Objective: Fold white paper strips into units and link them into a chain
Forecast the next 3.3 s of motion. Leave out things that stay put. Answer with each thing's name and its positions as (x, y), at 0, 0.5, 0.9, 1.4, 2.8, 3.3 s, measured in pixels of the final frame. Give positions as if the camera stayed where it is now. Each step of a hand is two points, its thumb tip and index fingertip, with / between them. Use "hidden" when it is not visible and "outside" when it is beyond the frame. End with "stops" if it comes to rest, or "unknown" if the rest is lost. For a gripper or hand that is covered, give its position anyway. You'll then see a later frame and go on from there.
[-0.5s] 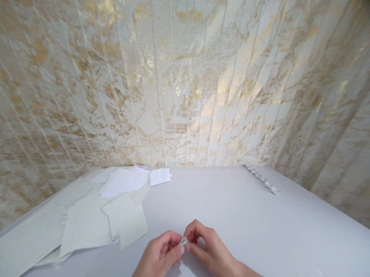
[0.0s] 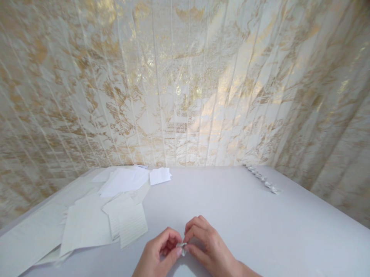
small folded white paper unit: (183, 247) (183, 238) (182, 245) (184, 245) (184, 238) (184, 243)
left hand: (183, 246)/(180, 249) (177, 234)/(176, 243) (181, 238)/(179, 248) (177, 237)/(177, 245) (176, 234)/(178, 254) (177, 244)/(179, 237)
right hand: (186, 247)/(186, 250) (185, 238)/(190, 246) (186, 244)/(190, 251) (184, 257)/(183, 249) (188, 241)/(187, 250) (192, 242)/(181, 236)

